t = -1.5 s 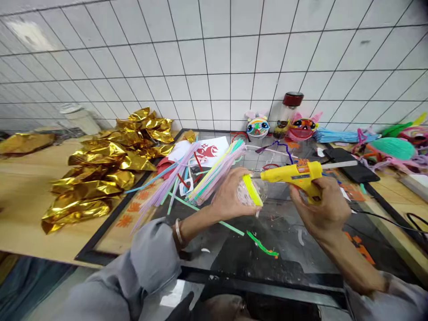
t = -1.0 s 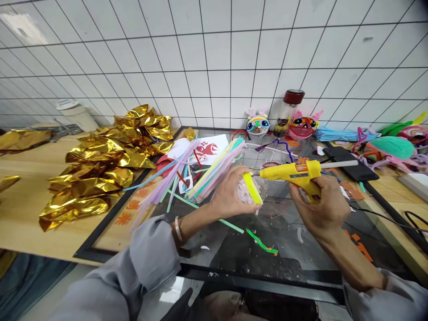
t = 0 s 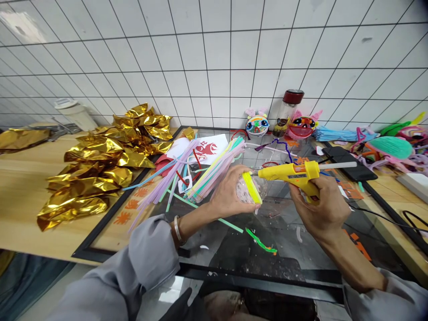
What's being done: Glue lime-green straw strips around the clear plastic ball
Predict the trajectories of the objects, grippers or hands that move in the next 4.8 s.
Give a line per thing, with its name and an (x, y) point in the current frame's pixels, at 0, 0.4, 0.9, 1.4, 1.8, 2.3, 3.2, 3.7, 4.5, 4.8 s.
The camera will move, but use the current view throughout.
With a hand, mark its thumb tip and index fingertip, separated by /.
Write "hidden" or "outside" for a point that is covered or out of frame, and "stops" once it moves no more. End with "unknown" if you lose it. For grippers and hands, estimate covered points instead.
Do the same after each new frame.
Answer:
clear plastic ball with yellow band: (251, 188) (251, 188) (252, 188) (251, 188) (252, 188) (251, 188) (248, 179) (253, 191) (244, 181) (232, 163)
yellow hot glue gun: (296, 174) (297, 174) (303, 170) (300, 176) (300, 183) (310, 184) stops
lime-green straw strip: hidden hidden hidden hidden hidden hidden hidden hidden (175, 86) outside
left hand: (258, 208)/(251, 172) (258, 209)/(252, 173) (258, 208)/(251, 172) (256, 206)/(250, 172) (257, 204)/(250, 171) (258, 208)/(253, 173) (264, 205)/(238, 158) (266, 216)/(249, 170) (254, 196)/(244, 165) (240, 175)/(227, 150)
right hand: (292, 182)/(302, 181) (294, 183)/(303, 180) (297, 181)/(310, 178) (296, 183)/(306, 184) (297, 184)/(307, 188) (291, 185)/(284, 184) unknown

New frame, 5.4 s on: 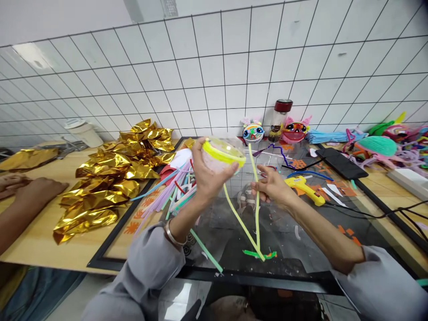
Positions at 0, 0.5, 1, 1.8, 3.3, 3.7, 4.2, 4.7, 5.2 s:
clear plastic ball with yellow band: (223, 155) (258, 193) (257, 195) (258, 194) (257, 198) stops
lime-green straw strip: (257, 196) (350, 169) (349, 186) (341, 242) (308, 252) stops
lime-green straw strip: (239, 219) (255, 245) stops
left hand: (238, 166)/(209, 139) (266, 211)/(257, 178) (265, 212)/(258, 179) (265, 210)/(258, 180) (262, 211)/(262, 183) stops
right hand: (247, 184)/(249, 171) (329, 162)/(325, 159) (336, 180)/(315, 186) (278, 190)/(274, 190) (272, 199)/(262, 198) stops

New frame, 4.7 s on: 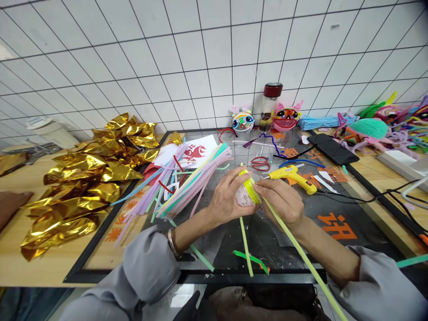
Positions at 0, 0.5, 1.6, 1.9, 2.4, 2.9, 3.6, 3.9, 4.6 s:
clear plastic ball with yellow band: (249, 192) (248, 191) (245, 187) stops
yellow hot glue gun: (292, 175) (292, 175) (292, 175) (292, 175) (292, 175) (288, 173) (294, 163) (291, 159) (283, 161)
lime-green straw strip: (300, 250) (300, 250) (301, 245) (298, 242) (296, 249) (297, 252) (297, 244) (301, 241) (302, 241)
left hand: (255, 206)/(252, 177) (255, 205)/(253, 178) (251, 200)/(249, 173) (250, 199)/(248, 173) (251, 199)/(248, 173) (252, 198)/(244, 172) stops
right hand: (261, 192)/(251, 192) (262, 192)/(252, 192) (258, 190)/(251, 186) (257, 190)/(254, 188) (261, 192)/(250, 190) (284, 172)/(293, 171) (293, 171)/(301, 168) (290, 166)/(298, 161) (279, 169)/(290, 166)

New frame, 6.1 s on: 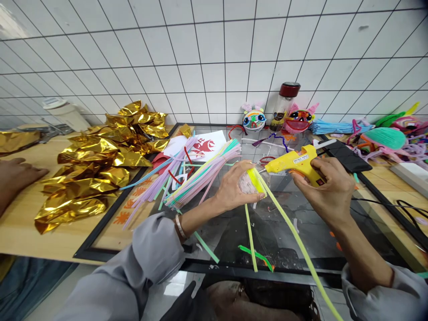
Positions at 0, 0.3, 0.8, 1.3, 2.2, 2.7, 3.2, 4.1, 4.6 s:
yellow hot glue gun: (296, 162) (297, 162) (297, 163) (298, 163) (297, 173) (311, 183) stops
lime-green straw strip: (302, 244) (309, 244) (306, 243) (296, 242) (299, 251) (303, 246) (331, 242) (335, 245) (334, 245)
right hand: (294, 171)/(302, 168) (294, 171)/(303, 170) (296, 173)/(305, 171) (296, 172)/(304, 171) (296, 179)/(304, 181) (292, 174)/(294, 160) (271, 189)/(263, 186) (271, 190)/(261, 193) (270, 189)/(262, 192)

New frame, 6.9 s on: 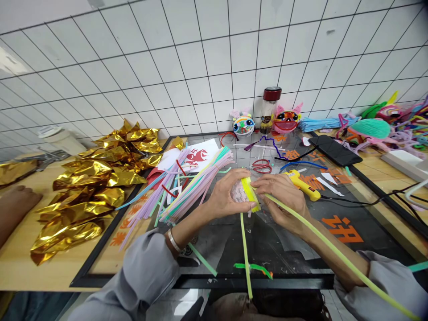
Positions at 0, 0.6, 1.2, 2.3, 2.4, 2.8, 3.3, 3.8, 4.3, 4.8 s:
lime-green straw strip: (330, 245) (330, 245) (331, 246) (327, 247) (324, 247) (317, 251) (293, 251) (299, 259) (299, 262) (295, 260)
left hand: (254, 206)/(252, 178) (254, 205)/(253, 180) (256, 218)/(254, 179) (256, 212)/(254, 177) (255, 211)/(253, 177) (256, 211)/(253, 177) (255, 209)/(252, 176) (254, 207)/(251, 177) stops
right hand: (262, 193)/(255, 196) (262, 192)/(256, 197) (261, 192)/(255, 196) (259, 192)/(256, 194) (259, 192)/(255, 194) (258, 193)/(254, 194) (260, 197)/(255, 187) (290, 175)/(281, 166) (289, 171)/(282, 165) (291, 170)/(282, 166)

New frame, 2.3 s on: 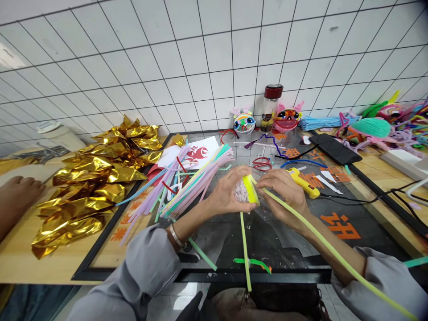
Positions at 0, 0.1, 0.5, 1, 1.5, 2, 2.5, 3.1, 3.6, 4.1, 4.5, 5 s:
lime-green straw strip: (326, 243) (323, 243) (316, 246) (292, 247) (297, 254) (297, 257) (294, 256) (290, 252) (280, 246) (286, 248) (294, 248) (296, 255)
right hand: (259, 189)/(256, 190) (259, 189)/(255, 191) (258, 190)/(254, 191) (261, 194)/(255, 183) (290, 172)/(281, 164) (289, 169)/(282, 163) (291, 168)/(283, 164) (289, 167)/(281, 165) (290, 171)/(281, 173) (293, 174)/(286, 181) (289, 175)/(282, 181) (289, 174)/(279, 176)

